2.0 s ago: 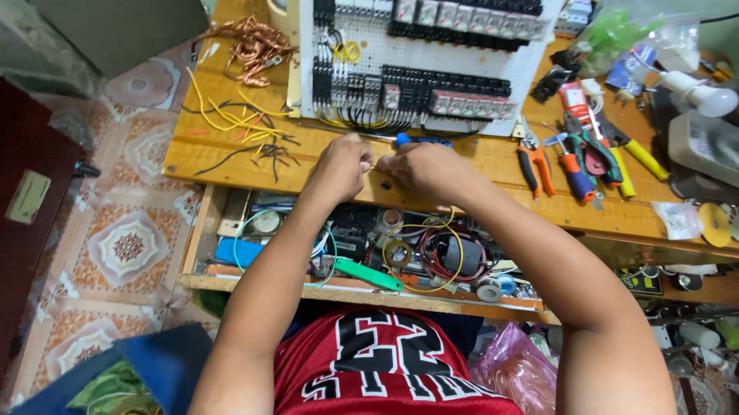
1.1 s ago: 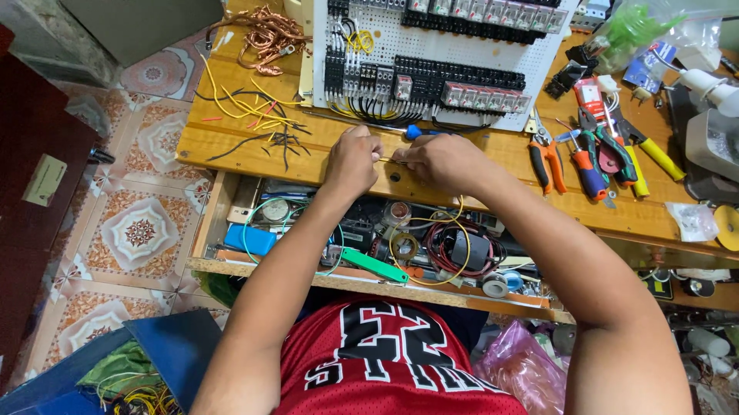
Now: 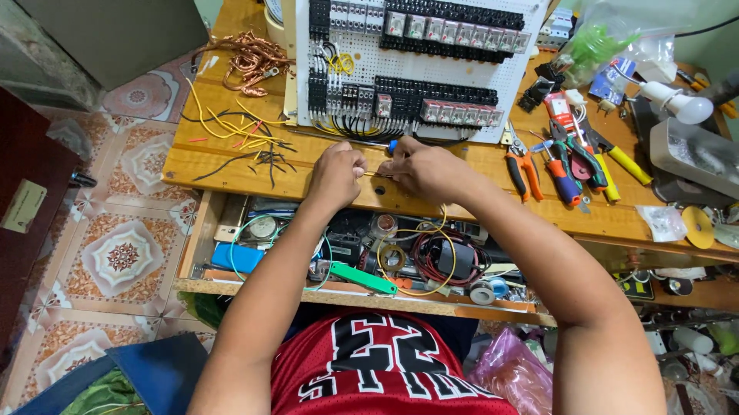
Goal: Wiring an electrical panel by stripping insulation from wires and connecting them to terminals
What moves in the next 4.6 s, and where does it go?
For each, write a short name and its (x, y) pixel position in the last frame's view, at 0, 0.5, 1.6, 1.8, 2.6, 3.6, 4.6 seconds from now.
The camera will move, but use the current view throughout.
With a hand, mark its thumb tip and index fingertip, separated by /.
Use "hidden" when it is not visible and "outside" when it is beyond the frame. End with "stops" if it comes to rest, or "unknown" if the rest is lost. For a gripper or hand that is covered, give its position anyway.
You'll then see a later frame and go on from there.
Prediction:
long yellow wire: (453, 251) (453, 255) (453, 254) (454, 257) (451, 228) (421, 239) (425, 239)
silver utility knife: hidden hidden hidden (396, 177) (448, 173) (486, 194) (486, 194)
left hand: (358, 171)/(359, 176) (362, 172)/(363, 175) (366, 168)/(358, 172) (364, 165)/(357, 169) (386, 165)/(384, 162) (399, 171)/(402, 181) (398, 166)/(396, 169)
right hand: (396, 178)/(385, 171) (399, 183)/(386, 176) (404, 180)/(394, 175) (404, 183)/(395, 176) (438, 176)/(435, 161) (404, 170)/(401, 170) (404, 171)/(401, 170)

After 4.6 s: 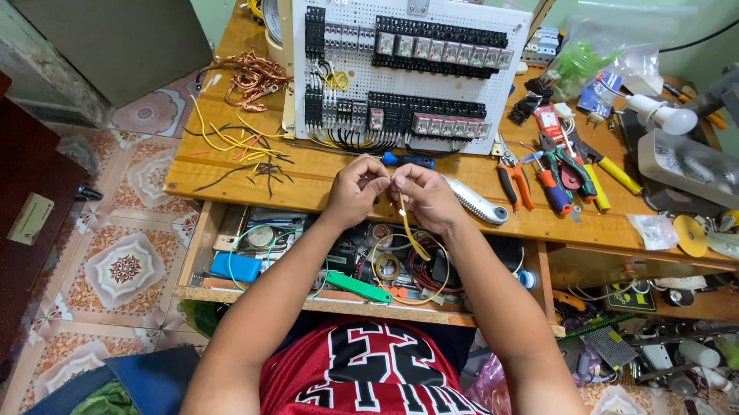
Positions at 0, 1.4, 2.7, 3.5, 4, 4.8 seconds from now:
long yellow wire: (416, 244) (392, 264) (383, 262) (396, 266) (387, 272) (403, 273)
left hand: (387, 174)/(386, 176) (389, 176)/(385, 182) (389, 176)/(391, 182) (391, 191)/(392, 168) (388, 173)/(390, 176) (394, 181)/(391, 194)
right hand: (394, 178)/(392, 178) (388, 178)/(395, 183) (388, 191)/(396, 200) (395, 184)/(393, 183) (385, 194)/(386, 194) (396, 201)/(403, 206)

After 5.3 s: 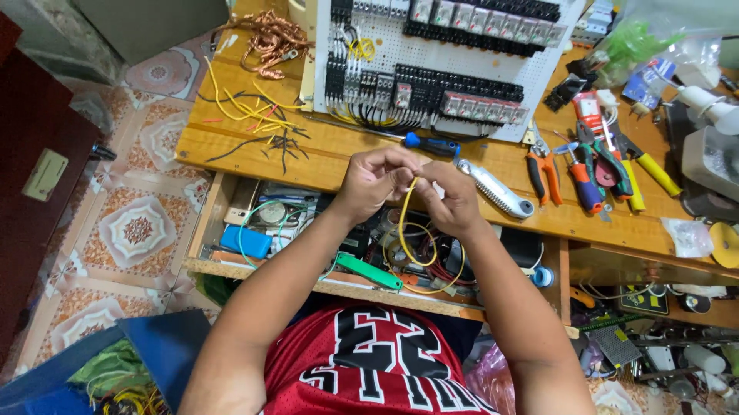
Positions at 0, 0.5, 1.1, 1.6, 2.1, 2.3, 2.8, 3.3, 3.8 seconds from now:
long yellow wire: (416, 261) (397, 272) (416, 256) (426, 211) (346, 228) (311, 232) (298, 228) (392, 240) (391, 217)
left hand: (416, 170)/(417, 167) (408, 168)/(413, 171) (409, 171)/(406, 182) (347, 132)/(356, 141) (262, 217)/(275, 218) (215, 231)/(233, 235) (197, 239)/(223, 242) (359, 250)/(361, 261) (368, 143)/(373, 144)
right hand: (417, 180)/(414, 178) (407, 189)/(411, 198) (426, 184)/(432, 199) (444, 163)/(438, 168) (326, 135)/(324, 130) (273, 100)/(274, 98) (263, 178)/(248, 195) (420, 245)/(410, 238) (416, 182)/(413, 182)

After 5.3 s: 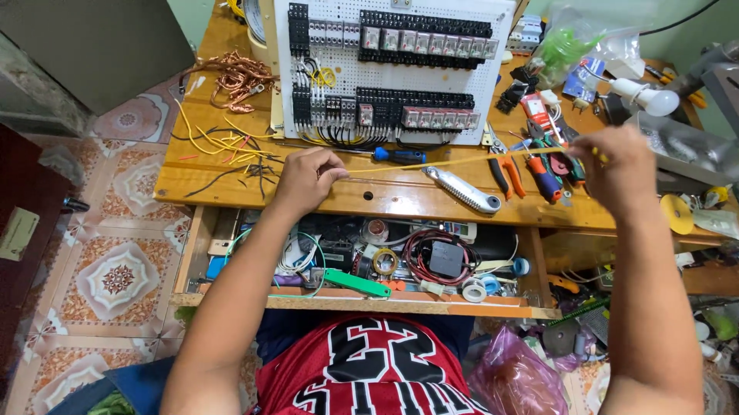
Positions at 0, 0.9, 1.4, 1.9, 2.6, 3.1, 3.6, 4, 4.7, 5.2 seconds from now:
long yellow wire: (456, 161) (431, 185) (490, 188) (429, 244) (432, 192) (464, 173) (458, 172) (450, 173) stops
silver utility knife: (464, 190) (464, 190) (464, 190) (464, 190) (473, 142) (378, 179) (357, 173) (346, 174) stops
left hand: (347, 170)/(341, 170) (345, 175)/(345, 175) (345, 174)/(343, 172) (336, 182)/(330, 183) (329, 169)/(325, 170) (331, 175)/(329, 174) (326, 178)/(326, 178) (317, 176)/(319, 183) stops
right hand: (569, 144)/(570, 152) (501, 173)/(488, 153) (666, 186)/(648, 177) (541, 228)/(514, 204) (482, 167)/(475, 136) (378, 186)/(373, 175) (357, 174)/(357, 174) (353, 180)/(343, 167) (349, 180)/(337, 172) (348, 179)/(336, 171)

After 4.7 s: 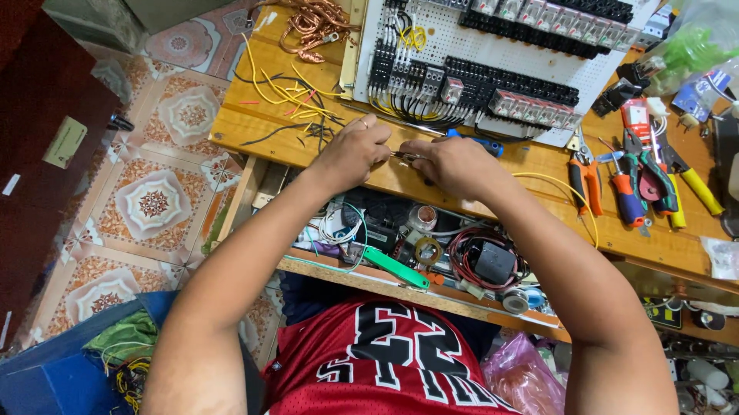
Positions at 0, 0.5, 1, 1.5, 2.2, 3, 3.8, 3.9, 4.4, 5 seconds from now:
left hand: (376, 151)/(378, 163) (377, 152)/(379, 162) (377, 151)/(376, 159) (374, 151)/(375, 160) (372, 153)/(375, 162) (383, 155)/(389, 153) (392, 165)/(391, 151) (401, 134)/(390, 145) (396, 148)/(395, 159) (393, 143)/(391, 147)

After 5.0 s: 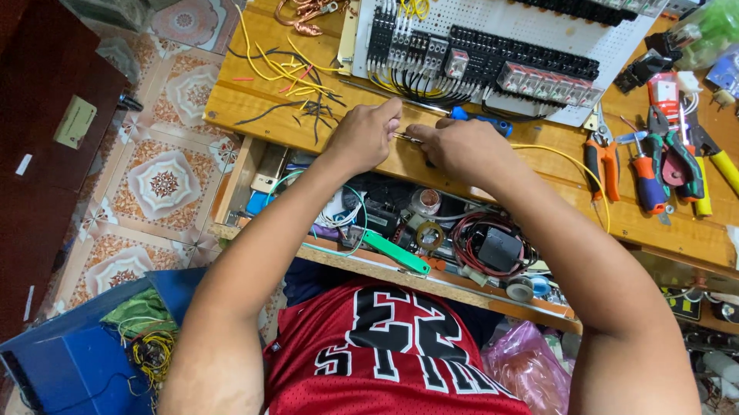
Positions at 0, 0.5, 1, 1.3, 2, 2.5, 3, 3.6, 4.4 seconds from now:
left hand: (396, 123)/(393, 127) (390, 117)/(390, 125) (396, 128)/(399, 120) (395, 127)/(403, 112) (395, 126)/(400, 122) (394, 124)/(400, 124) (390, 123)/(396, 128) (391, 130)/(389, 132) (385, 137)/(385, 137)

